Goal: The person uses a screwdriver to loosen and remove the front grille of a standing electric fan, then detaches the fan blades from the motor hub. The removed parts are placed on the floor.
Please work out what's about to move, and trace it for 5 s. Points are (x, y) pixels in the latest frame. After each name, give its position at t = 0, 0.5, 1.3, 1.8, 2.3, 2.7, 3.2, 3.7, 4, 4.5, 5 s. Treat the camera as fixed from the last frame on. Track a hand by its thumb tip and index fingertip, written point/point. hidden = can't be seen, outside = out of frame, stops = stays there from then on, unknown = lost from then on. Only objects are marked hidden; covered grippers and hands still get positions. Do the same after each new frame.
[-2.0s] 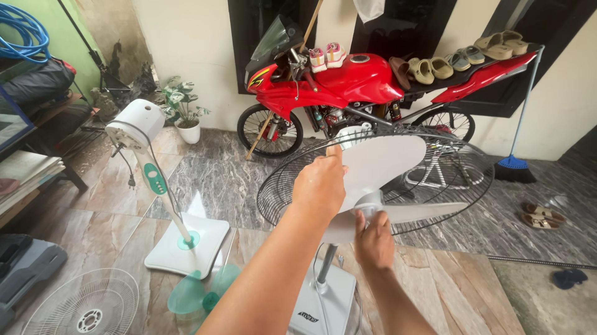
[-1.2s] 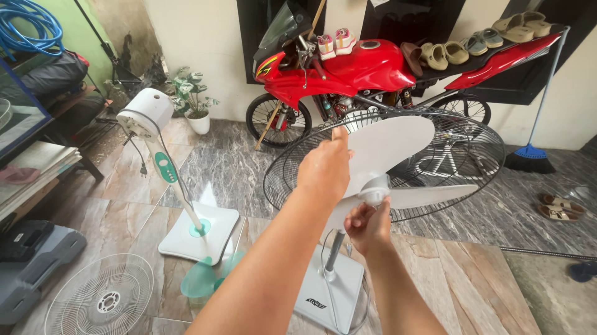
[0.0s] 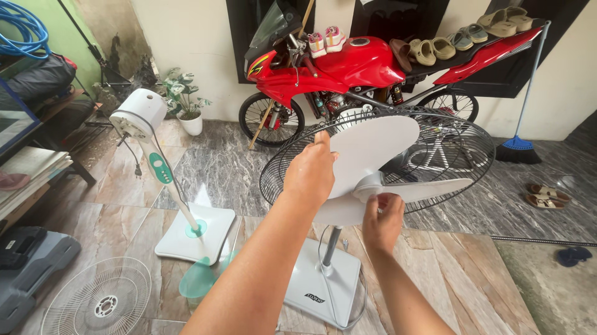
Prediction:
right hand: (375, 196)/(381, 197) (383, 211)/(388, 202) (376, 212)/(387, 196) (374, 213)/(395, 194) (364, 205)/(377, 201) (354, 199)/(380, 196) (382, 196)/(368, 202) (362, 196)/(373, 200) (357, 199)/(380, 199) (372, 195)/(374, 196) (377, 204)/(367, 205)

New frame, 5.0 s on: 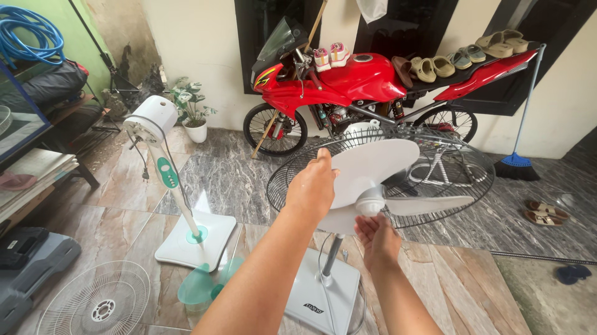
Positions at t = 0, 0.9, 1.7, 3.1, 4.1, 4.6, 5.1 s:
white three-blade fan propeller: (370, 196) (372, 194) (372, 195) (439, 158) stops
white blade lock cap: (370, 207) (374, 207) (379, 226) (253, 277) (200, 295) (206, 323) outside
left hand: (336, 172)/(323, 163) (333, 172)/(320, 163) (332, 174)/(317, 160) (220, 282)/(215, 277) (198, 303)/(193, 298) (204, 325)/(200, 319) outside/(209, 333)
right hand: (380, 215)/(370, 216) (366, 213)/(390, 216) (389, 224)/(377, 231) (266, 261)/(266, 260) (210, 287)/(210, 284) (214, 306)/(215, 301) (225, 327)/(226, 317)

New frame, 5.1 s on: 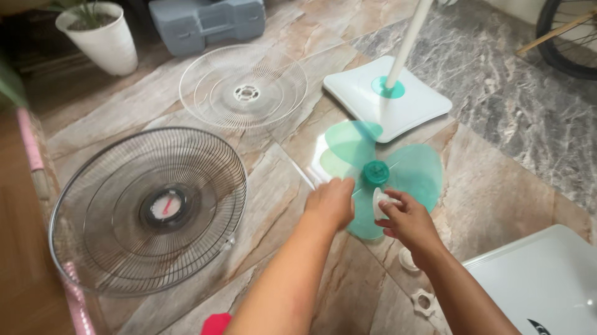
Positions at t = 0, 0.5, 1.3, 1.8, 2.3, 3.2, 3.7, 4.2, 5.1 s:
white blade lock cap: (381, 203) (343, 212) (320, 223) (303, 230) (303, 230) hidden hidden hidden hidden
left hand: (351, 197)/(350, 188) (325, 207)/(328, 201) (322, 205)/(328, 181) (372, 207)/(379, 194) (489, 166)/(489, 152) unknown
right hand: (382, 200)/(385, 191) (348, 217)/(353, 203) (339, 222)/(340, 203) (423, 223)/(423, 199) outside/(575, 173) unknown

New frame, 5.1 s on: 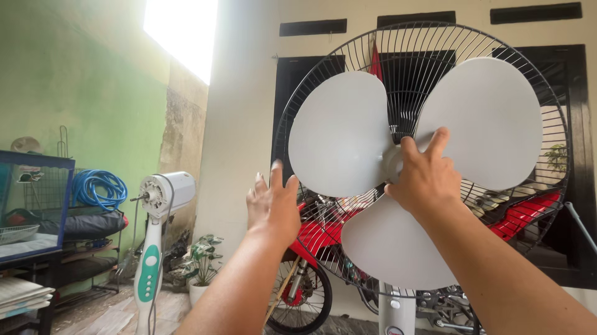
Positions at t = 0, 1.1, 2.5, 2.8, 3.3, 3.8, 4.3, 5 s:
left hand: (287, 213)/(290, 181) (287, 214)/(287, 185) (290, 221)/(270, 168) (294, 221)/(271, 163) (289, 212)/(274, 160) (397, 182)/(376, 160) (396, 170)/(380, 157) (406, 172)/(378, 154)
right hand: (391, 193)/(406, 145) (401, 198)/(403, 142) (402, 201)/(399, 143) (390, 195)/(414, 148) (387, 191)/(424, 148) (404, 184)/(426, 166) (407, 183)/(426, 165) (415, 175)/(426, 172)

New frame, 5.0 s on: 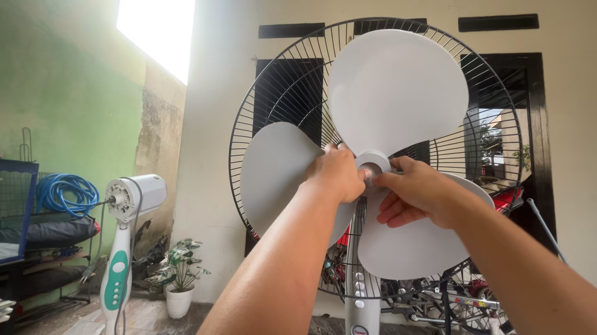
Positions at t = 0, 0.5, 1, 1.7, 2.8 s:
left hand: (367, 174)/(342, 156) (367, 171)/(343, 153) (358, 174)/(336, 157) (362, 162)/(334, 156) (354, 166)/(338, 163)
right hand: (374, 176)/(386, 172) (377, 176)/(385, 168) (363, 181)/(380, 172) (363, 171)/(375, 160) (377, 242)/(376, 190)

